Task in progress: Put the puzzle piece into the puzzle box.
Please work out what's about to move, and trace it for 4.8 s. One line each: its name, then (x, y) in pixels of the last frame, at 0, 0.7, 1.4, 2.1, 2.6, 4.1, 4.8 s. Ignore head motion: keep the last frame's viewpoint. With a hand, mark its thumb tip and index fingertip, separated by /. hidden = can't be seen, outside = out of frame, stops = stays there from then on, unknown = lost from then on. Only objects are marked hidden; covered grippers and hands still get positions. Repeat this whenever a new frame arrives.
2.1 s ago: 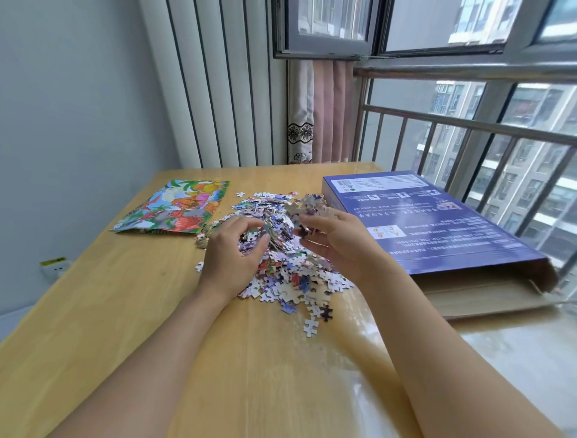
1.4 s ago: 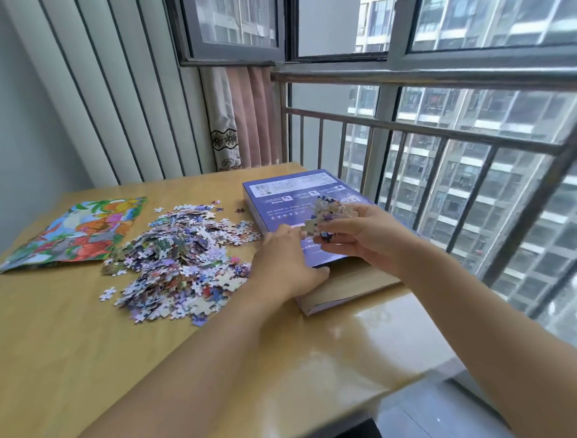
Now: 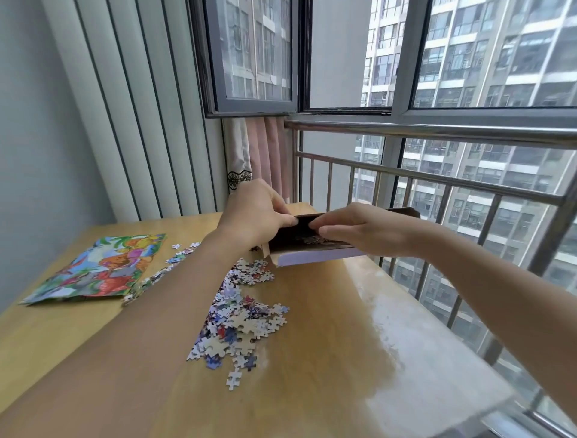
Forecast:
purple puzzle box: (317, 242) (327, 244) (327, 259) (337, 266) (335, 277) (320, 269) (320, 269)
left hand: (296, 218)/(293, 216) (278, 234)/(275, 234) (220, 267)/(218, 265) (258, 254)/(258, 256) (252, 270)/(244, 279) (191, 297)/(197, 288) (169, 281)/(178, 271)
right hand: (318, 235)/(308, 238) (364, 269)/(368, 276) (268, 278)/(286, 264) (335, 229)/(361, 242) (333, 231)/(358, 246) (209, 338)/(214, 272) (195, 334)/(210, 273)

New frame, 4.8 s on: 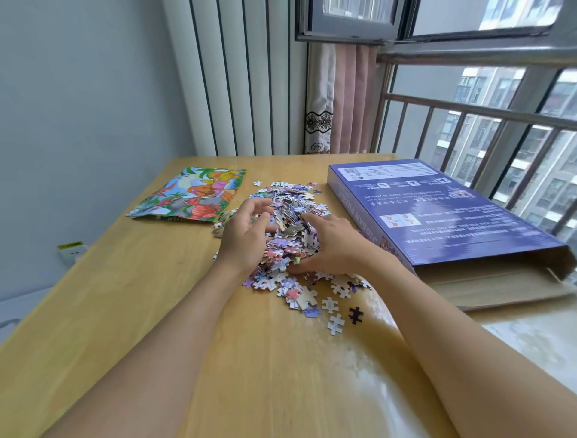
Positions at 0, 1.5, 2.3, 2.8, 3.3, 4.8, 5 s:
purple puzzle box: (437, 224) (437, 224) (437, 224) (437, 224) (437, 224) (455, 189) (476, 187)
handful of puzzle pieces: (303, 230) (297, 226) (302, 220) (329, 204) (430, 213) (467, 189) (475, 191)
left hand: (264, 212)/(273, 202) (254, 205)/(265, 212) (253, 204)/(264, 212) (270, 208)/(276, 207) (410, 256)/(397, 228) (421, 161)/(431, 155) (423, 163)/(428, 157)
right hand: (288, 270)/(302, 211) (297, 245)/(306, 220) (316, 237)/(324, 233) (320, 212)/(327, 216) (418, 208)/(415, 208) (498, 187)/(482, 165) (537, 146)/(529, 162)

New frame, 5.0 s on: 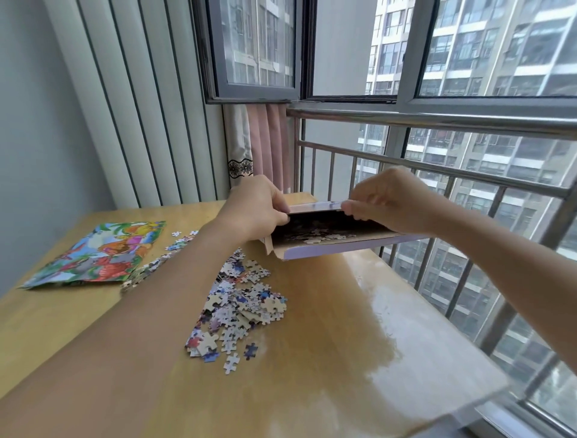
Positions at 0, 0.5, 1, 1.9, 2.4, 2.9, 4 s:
purple puzzle box: (332, 229) (335, 230) (335, 248) (319, 262) (319, 262) (319, 262) (320, 253)
handful of puzzle pieces: hidden hidden hidden hidden (224, 302) (219, 299) (354, 266)
left hand: (287, 216)/(291, 211) (301, 218)/(304, 214) (289, 255)/(295, 249) (190, 288)/(183, 272) (184, 285)/(182, 274) (183, 281)/(185, 269) (325, 291)/(319, 277)
right hand: (343, 205)/(345, 214) (320, 279)/(305, 240) (379, 289)/(382, 298) (205, 348)/(240, 278) (213, 333)/(215, 298) (218, 315)/(220, 297) (348, 277)/(353, 270)

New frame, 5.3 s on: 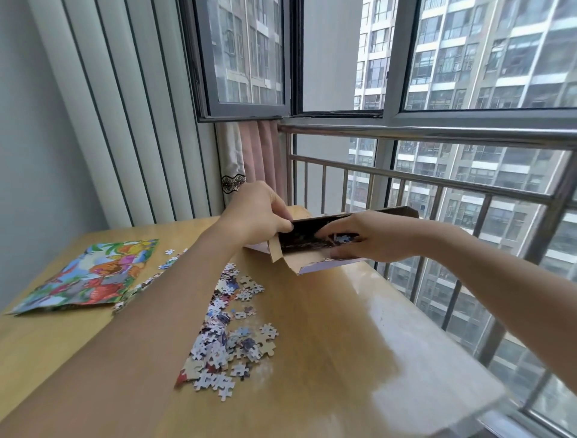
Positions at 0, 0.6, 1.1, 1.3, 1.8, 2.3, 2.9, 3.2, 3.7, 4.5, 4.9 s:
purple puzzle box: (317, 242) (321, 248) (320, 244) (321, 248) (323, 237) (323, 211) (321, 271) stops
handful of puzzle pieces: (341, 238) (324, 258) (319, 247) (309, 251) (309, 244) hidden hidden hidden hidden hidden hidden
left hand: (292, 225)/(295, 220) (291, 228)/(294, 223) (291, 230)/(294, 225) (291, 231)/(294, 225) (284, 226)/(288, 219) (283, 206)/(287, 197) (237, 275)/(239, 277) (156, 305)/(121, 287) (173, 329)/(151, 293) (180, 332)/(161, 304) (183, 346)/(165, 302)
right hand: (328, 253)/(315, 236) (335, 268)/(328, 252) (345, 237)/(338, 241) (336, 250)/(319, 257) (344, 278)/(331, 254) (355, 211)/(340, 210) (330, 339)/(323, 318) (194, 348)/(244, 302) (208, 261)/(241, 251) (189, 390)/(186, 294) (174, 343)/(200, 268)

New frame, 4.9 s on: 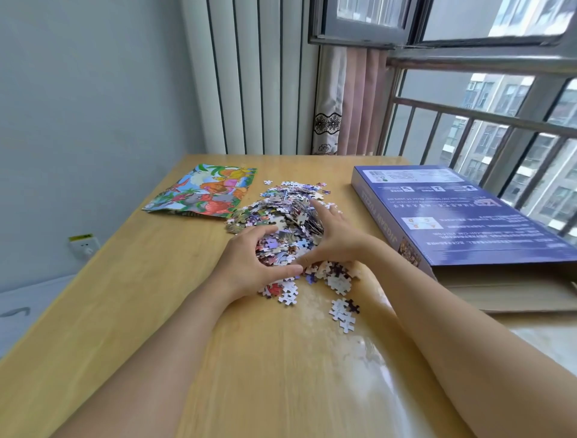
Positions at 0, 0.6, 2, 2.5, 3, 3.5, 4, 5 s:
handful of puzzle pieces: (307, 226) (301, 222) (303, 211) (325, 211) (337, 204) (331, 231) (327, 233) (473, 227)
left hand: (302, 270)/(280, 225) (302, 276)/(281, 222) (301, 264)/(276, 218) (301, 263)/(276, 221) (298, 250)/(275, 219) (305, 202)/(314, 196) (299, 205)/(309, 198) (449, 266)/(425, 229)
right hand: (289, 266)/(310, 200) (290, 259)/(296, 204) (304, 219)/(316, 220) (330, 213)/(326, 213) (340, 209)/(342, 209) (327, 223)/(322, 226) (325, 220)/(315, 225) (470, 215)/(456, 214)

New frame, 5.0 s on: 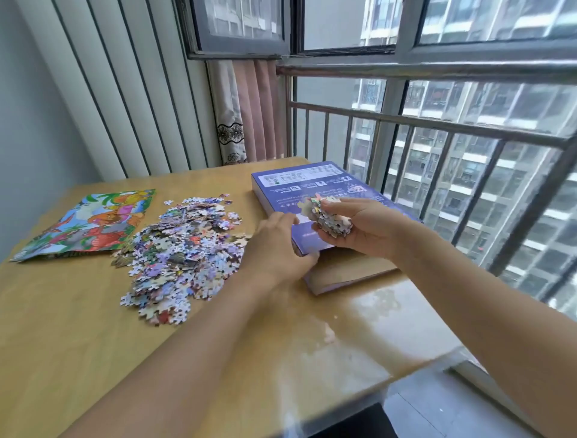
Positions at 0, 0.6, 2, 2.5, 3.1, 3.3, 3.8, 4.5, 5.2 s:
purple puzzle box: (329, 215) (328, 201) (320, 155) (327, 186) (324, 212) (329, 212) stops
handful of puzzle pieces: (325, 217) (350, 186) hidden hidden hidden hidden hidden hidden hidden
handful of puzzle pieces: hidden hidden hidden hidden hidden hidden (196, 272) (189, 267) (188, 258)
left hand: (318, 252)/(299, 224) (295, 183)/(295, 184) (283, 138)/(292, 139) (289, 187)/(295, 183) (300, 244)/(297, 235) (245, 226)/(240, 216) (174, 262)/(159, 249) (173, 278)/(169, 243) (175, 266)/(170, 241)
right hand: (320, 208)/(313, 209) (343, 179)/(337, 175) (363, 148)/(363, 148) (362, 204)/(369, 204) (327, 243)/(327, 249) (250, 289)/(244, 239) (182, 301)/(215, 233) (195, 306)/(204, 242) (197, 268)/(202, 231)

